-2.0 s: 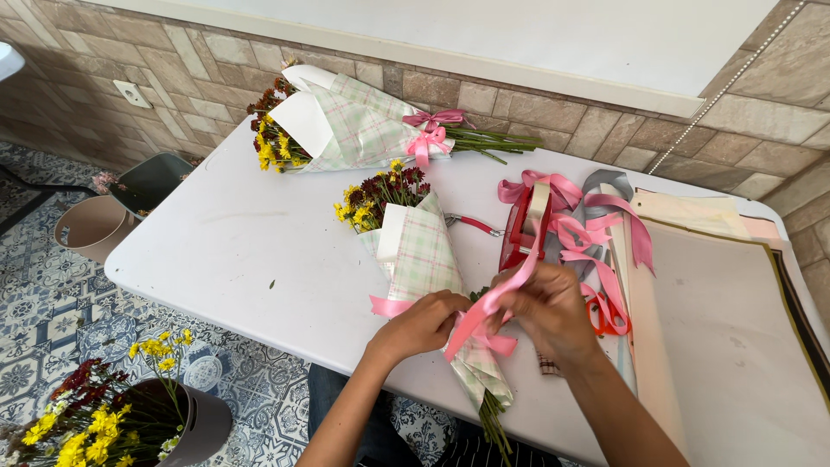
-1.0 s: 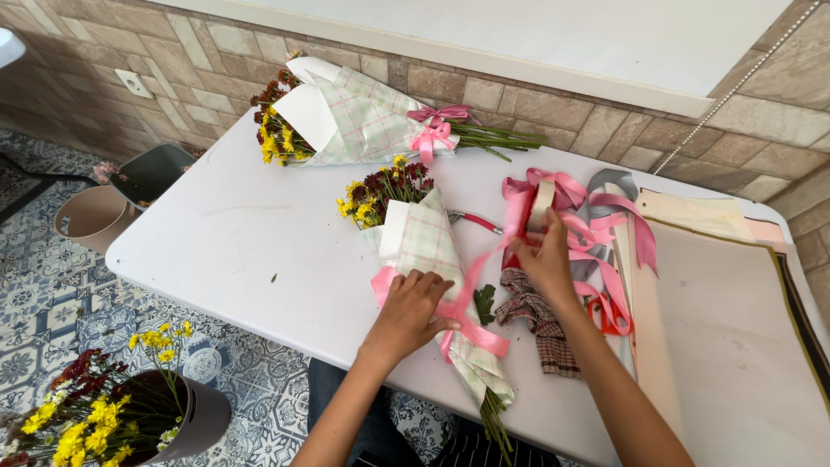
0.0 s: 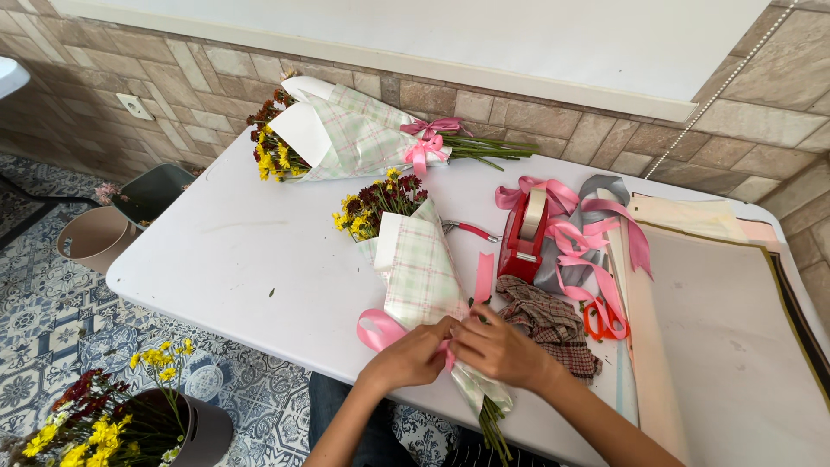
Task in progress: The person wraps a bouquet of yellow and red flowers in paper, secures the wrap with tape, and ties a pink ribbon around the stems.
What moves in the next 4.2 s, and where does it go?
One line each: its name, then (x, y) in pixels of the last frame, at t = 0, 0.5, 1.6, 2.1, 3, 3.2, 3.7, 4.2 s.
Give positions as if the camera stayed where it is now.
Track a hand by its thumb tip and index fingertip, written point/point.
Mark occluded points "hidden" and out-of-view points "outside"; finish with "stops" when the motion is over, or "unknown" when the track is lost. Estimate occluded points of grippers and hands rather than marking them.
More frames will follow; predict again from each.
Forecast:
pink satin ribbon: (447, 340) (454, 329) (462, 302) (464, 294) (441, 299) (439, 298) (440, 314) (447, 318)
left hand: (442, 354)/(452, 342) (462, 344)/(439, 350) (452, 297)/(457, 287) (449, 280)/(454, 272) (443, 303)/(435, 283) (440, 301)/(438, 285) (441, 302)/(438, 278) (444, 296)/(449, 303)
right hand: (456, 346)/(449, 345) (465, 364)/(472, 342) (482, 283)/(475, 276) (479, 280)/(475, 272) (466, 273)/(480, 254) (449, 314)/(460, 265) (444, 324)/(443, 273) (453, 313)/(449, 319)

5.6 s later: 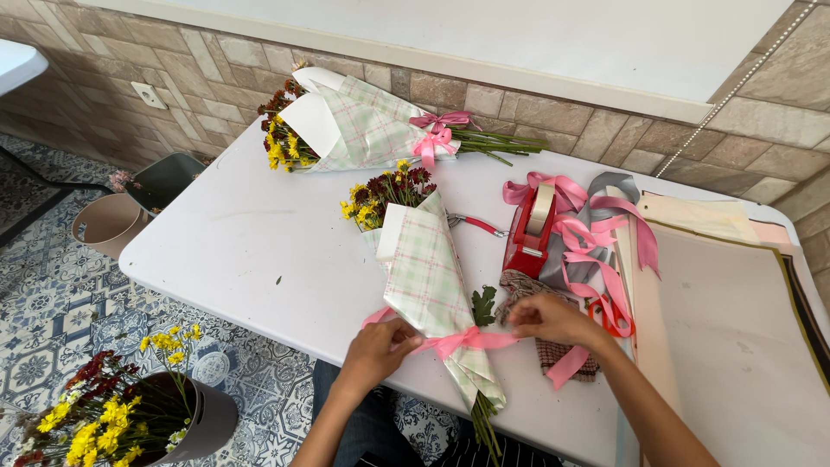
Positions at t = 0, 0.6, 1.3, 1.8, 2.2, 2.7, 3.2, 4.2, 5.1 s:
pink satin ribbon: (464, 340) (462, 342) (466, 341) (468, 339) (465, 346) (450, 352) (462, 356) (456, 342) (455, 348)
left hand: (424, 338)/(415, 342) (442, 346)/(426, 353) (432, 366)/(444, 336) (418, 356)/(452, 342) (417, 355)/(452, 342) (417, 368)/(403, 366) (464, 356)/(468, 359) (452, 346)/(444, 323) (452, 348)/(453, 350)
right hand: (511, 335)/(510, 328) (481, 340)/(478, 335) (501, 331)/(508, 337) (480, 334)/(473, 334) (478, 356)/(466, 351) (458, 357)/(457, 356) (463, 354)/(455, 355) (456, 339)/(465, 340) (455, 335)/(454, 335)

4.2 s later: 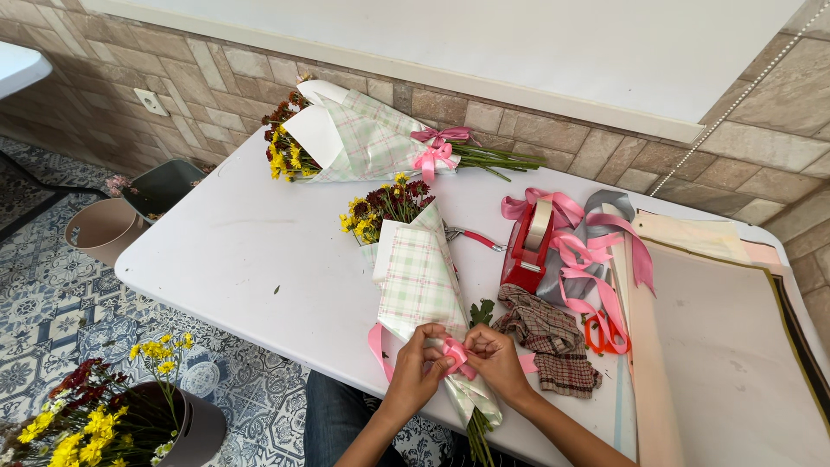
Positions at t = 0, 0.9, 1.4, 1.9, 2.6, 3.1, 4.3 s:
yellow and red bouquet in plaid paper: (421, 297) (421, 297) (421, 297) (421, 297) (421, 297) (426, 293) (488, 305)
pink satin ribbon: (455, 354) (454, 360) (457, 363) (450, 358) (458, 358) (443, 358) (455, 389)
left hand: (453, 357)/(444, 335) (453, 360)/(453, 362) (455, 355)/(452, 355) (451, 353)/(446, 349) (417, 351)/(400, 329) (384, 267)/(379, 275) (423, 303)/(439, 283)
right hand: (456, 351)/(465, 352) (456, 346)/(454, 346) (455, 376)/(466, 370) (460, 357)/(459, 352) (503, 347)/(503, 326) (456, 341)/(481, 306) (545, 395)/(541, 335)

